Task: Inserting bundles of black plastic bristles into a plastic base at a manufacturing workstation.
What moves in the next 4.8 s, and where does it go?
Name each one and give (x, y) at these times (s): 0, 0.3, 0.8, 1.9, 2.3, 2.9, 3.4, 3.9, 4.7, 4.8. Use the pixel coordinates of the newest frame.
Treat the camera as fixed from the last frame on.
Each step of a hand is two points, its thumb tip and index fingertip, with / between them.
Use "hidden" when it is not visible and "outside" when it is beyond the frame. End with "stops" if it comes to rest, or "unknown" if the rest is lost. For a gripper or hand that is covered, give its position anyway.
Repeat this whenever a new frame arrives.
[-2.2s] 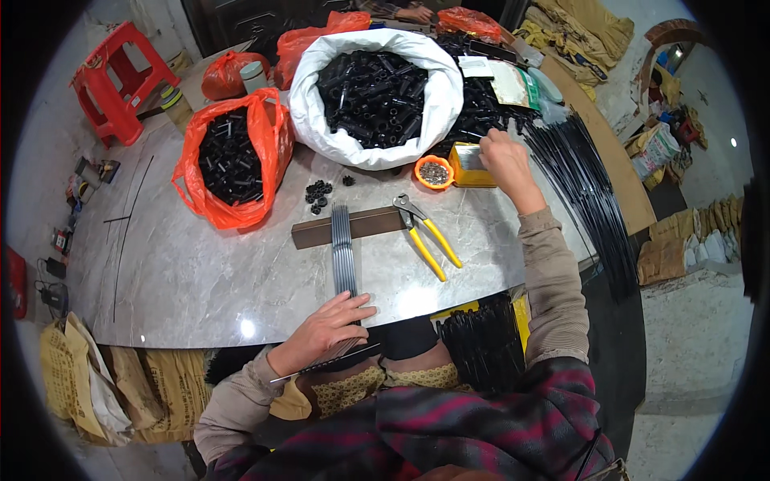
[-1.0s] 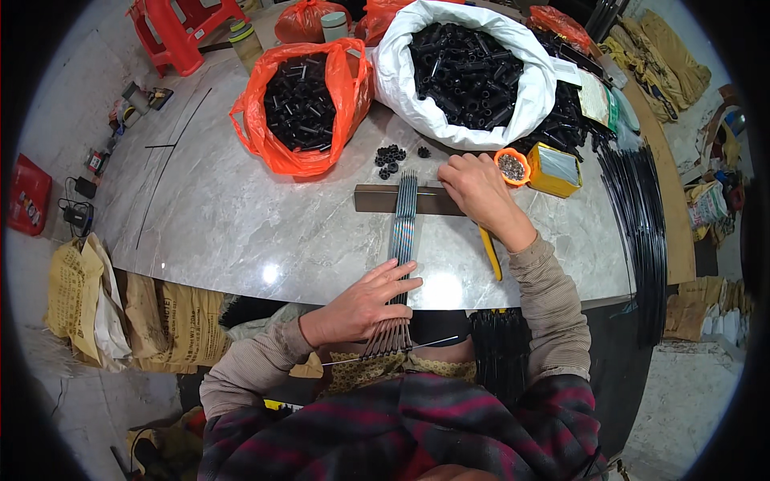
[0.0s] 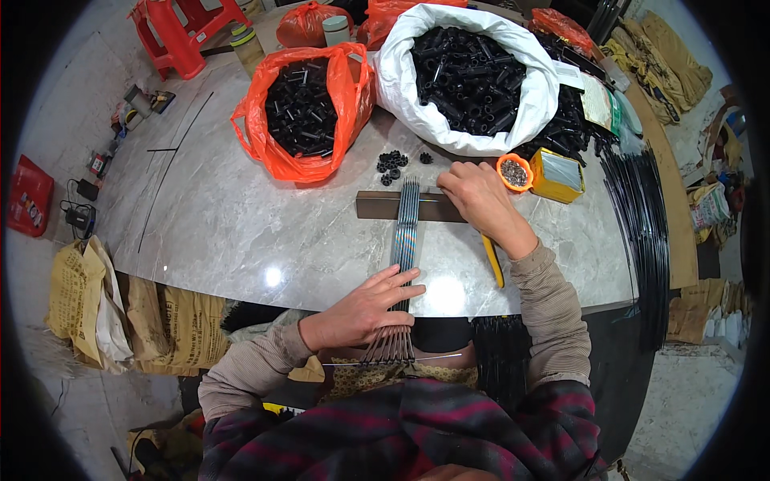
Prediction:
right hand: (449, 189)/(450, 186) (448, 190)/(447, 185) (445, 192)/(447, 188) (447, 189)/(438, 184) (451, 189)/(441, 181) (447, 193)/(437, 184) (447, 190)/(434, 181) (441, 189)/(418, 179) (441, 188)/(410, 179) (441, 188)/(410, 180)

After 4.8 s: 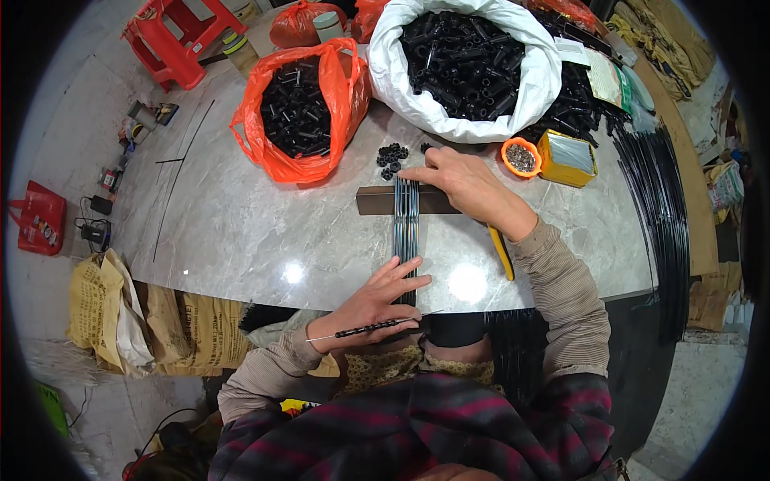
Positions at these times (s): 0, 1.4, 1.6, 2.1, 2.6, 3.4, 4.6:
right hand: (443, 179)/(410, 173) (434, 177)/(411, 172) (433, 178)/(411, 172) (435, 173)/(422, 161) (431, 177)/(426, 170) (437, 167)/(437, 157) (572, 135)/(573, 128)

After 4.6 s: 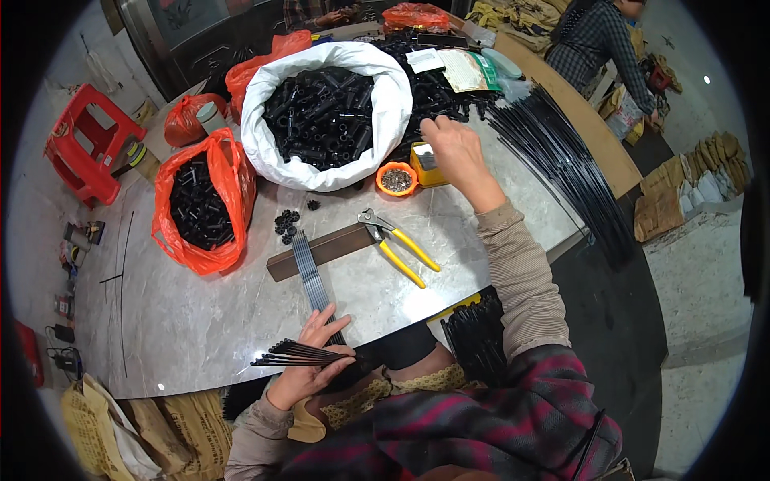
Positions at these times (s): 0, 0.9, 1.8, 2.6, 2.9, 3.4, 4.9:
right hand: (435, 139)/(432, 133) (341, 211)/(338, 208) (331, 222)/(327, 218) stops

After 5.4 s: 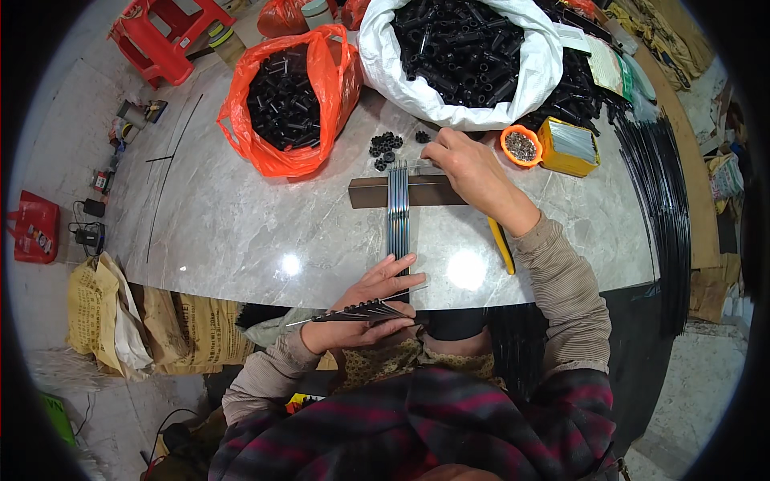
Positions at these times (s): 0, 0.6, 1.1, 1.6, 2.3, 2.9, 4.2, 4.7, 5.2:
thin metal wire: (421, 167) (422, 167) (420, 167) (419, 167) (418, 167) (416, 167) (412, 167) (409, 167) (402, 166)
right hand: (443, 159)/(433, 154) (444, 159)/(433, 154) (444, 161)/(433, 154) (444, 160)/(433, 154) (442, 160)/(432, 154) (444, 161)/(431, 154) (439, 161)/(426, 155) (437, 159)/(424, 154) (431, 164)/(411, 155)

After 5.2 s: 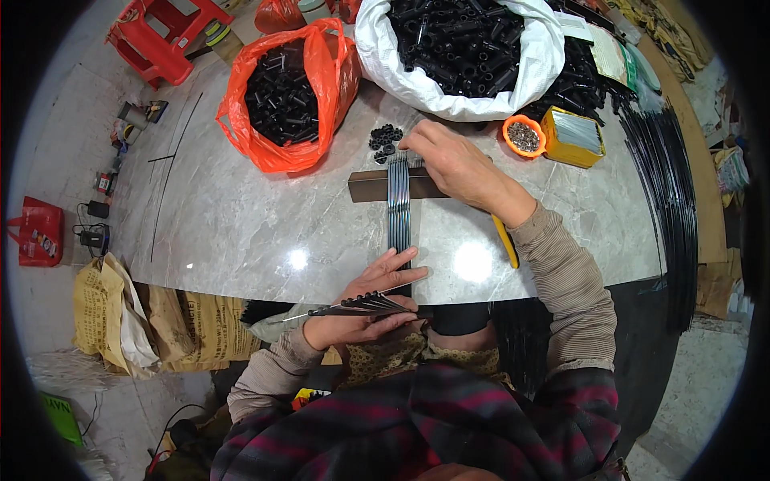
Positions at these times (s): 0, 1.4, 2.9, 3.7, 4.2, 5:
bundle of thin black ribs: (399, 238) (242, 278) (558, 408) (443, 329) (424, 352) (423, 372)
thin metal wire: (402, 159) hidden hidden (397, 329) (463, 310) hidden
left hand: (410, 320)/(410, 313) (266, 393)/(283, 383) (561, 392)/(543, 385) (437, 424)/(449, 405) (430, 418)/(440, 405) (432, 381)/(438, 387)
right hand: (432, 155)/(411, 147) (430, 299)/(384, 291) (591, 444)/(595, 442) (415, 341)/(419, 336) (420, 327)/(426, 319) (441, 387)/(422, 355)

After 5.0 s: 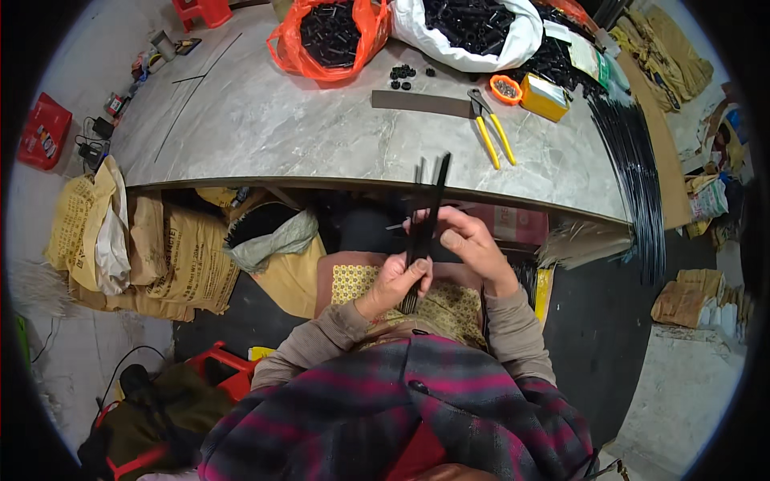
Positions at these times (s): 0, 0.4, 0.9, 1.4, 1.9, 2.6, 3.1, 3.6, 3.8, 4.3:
bundle of thin black ribs: (420, 240) (431, 222) (418, 213) (412, 215) (415, 215) (412, 216) (403, 250) (395, 254) (393, 251) (400, 248)
thin metal wire: hidden hidden (440, 201) (429, 204) (432, 206) (420, 205) (411, 204) (394, 218) (394, 213) (401, 207)
left hand: (425, 261)/(429, 276) (431, 248)/(436, 242) (391, 197)/(406, 171) (408, 155)/(419, 159) (476, 200)/(475, 215) (415, 187)/(433, 162) (332, 358)/(400, 275) (359, 233)/(356, 205) (369, 221)/(370, 198) (384, 217)/(388, 202)
right hand: (441, 236)/(422, 215) (424, 213)/(406, 205) (409, 210)/(394, 214) (404, 217)/(387, 215) (401, 224)/(386, 221) (448, 205)/(391, 207) (396, 216)/(386, 215) (383, 235)/(375, 235) (384, 230)/(378, 230) (398, 221)/(385, 221)

